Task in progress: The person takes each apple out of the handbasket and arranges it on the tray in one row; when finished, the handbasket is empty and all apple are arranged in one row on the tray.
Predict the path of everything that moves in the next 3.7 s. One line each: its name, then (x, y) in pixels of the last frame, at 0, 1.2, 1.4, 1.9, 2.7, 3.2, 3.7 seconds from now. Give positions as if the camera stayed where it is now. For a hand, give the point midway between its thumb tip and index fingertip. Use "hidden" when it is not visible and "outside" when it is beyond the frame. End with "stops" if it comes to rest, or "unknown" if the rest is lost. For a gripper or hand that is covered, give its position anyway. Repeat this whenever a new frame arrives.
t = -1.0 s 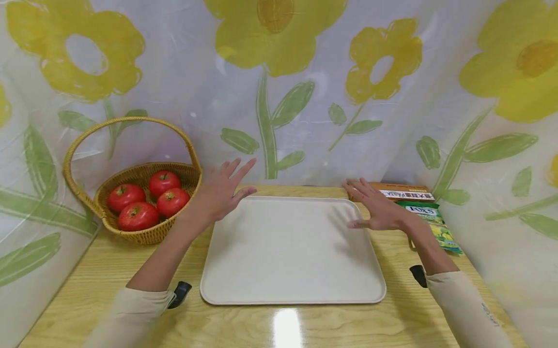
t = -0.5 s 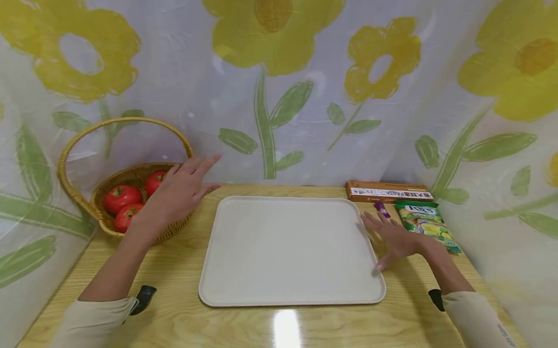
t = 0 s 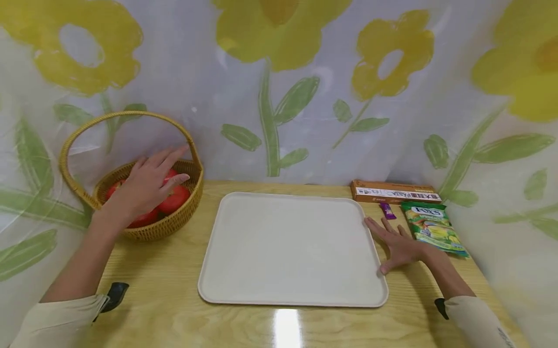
red apple: (173, 199) (173, 199) (173, 199) (173, 199) (176, 197) (172, 189) (180, 188)
left hand: (185, 164) (177, 192) (180, 193) (179, 200) (180, 199) (176, 187) (185, 185)

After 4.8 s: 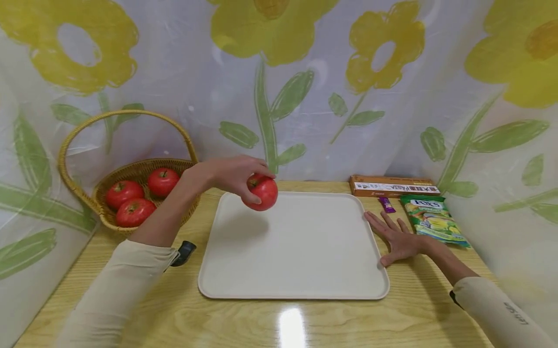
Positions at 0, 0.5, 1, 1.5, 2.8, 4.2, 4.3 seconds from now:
red apple: (260, 192) (304, 202) (333, 214) (347, 218) (356, 221) stops
left hand: (261, 193) (304, 201) (333, 212) (349, 218) (357, 217) (268, 176) (258, 176)

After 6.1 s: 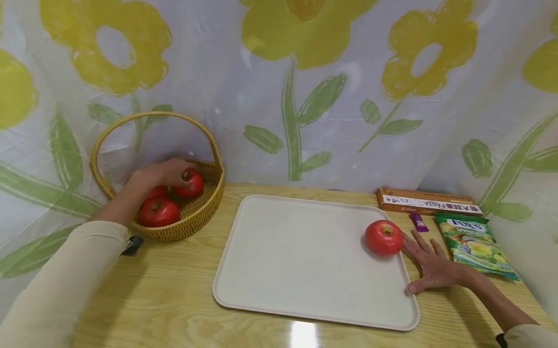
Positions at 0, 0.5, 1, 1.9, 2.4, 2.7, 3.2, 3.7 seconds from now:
red apple: (187, 183) (188, 183) (187, 184) (192, 170) (193, 174) (210, 181) (244, 190) (285, 200)
left hand: (191, 180) (192, 178) (192, 183) (197, 173) (199, 178) (215, 185) (246, 195) (287, 204)

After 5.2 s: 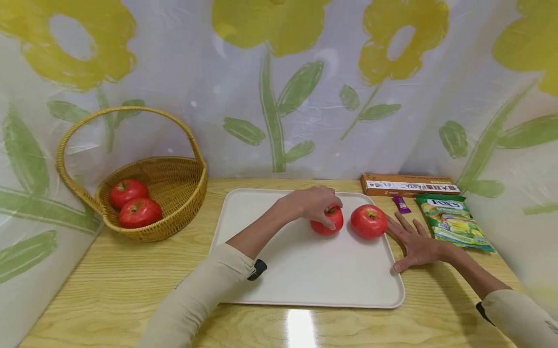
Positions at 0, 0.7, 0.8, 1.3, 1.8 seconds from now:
left hand: (330, 217) (324, 206) (323, 203) (302, 186) (266, 168)

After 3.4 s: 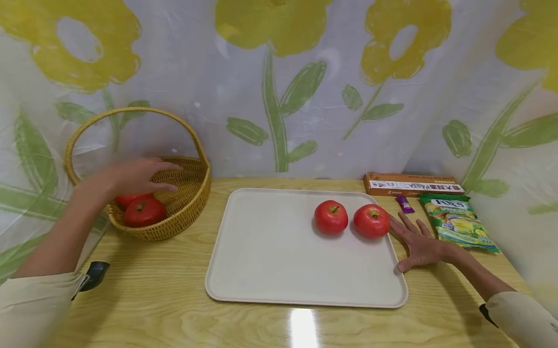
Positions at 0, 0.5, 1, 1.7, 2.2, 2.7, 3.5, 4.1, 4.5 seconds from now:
red apple: (145, 213) (145, 213) (148, 212) (148, 210) (155, 197) (190, 190) (242, 200) (273, 211) (286, 218)
left hand: (178, 181) (160, 200) (155, 212) (153, 211) (160, 200) (195, 195) (244, 204) (274, 212) (287, 218)

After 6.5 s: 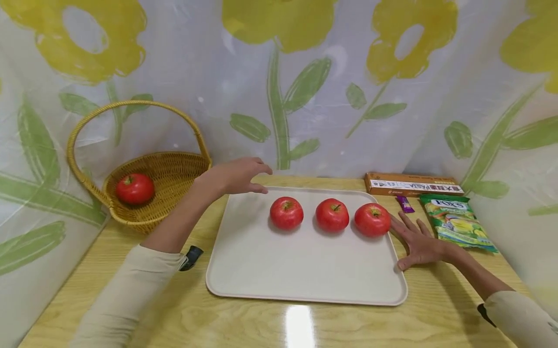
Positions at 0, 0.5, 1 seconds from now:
left hand: (263, 185) (234, 177) (193, 171)

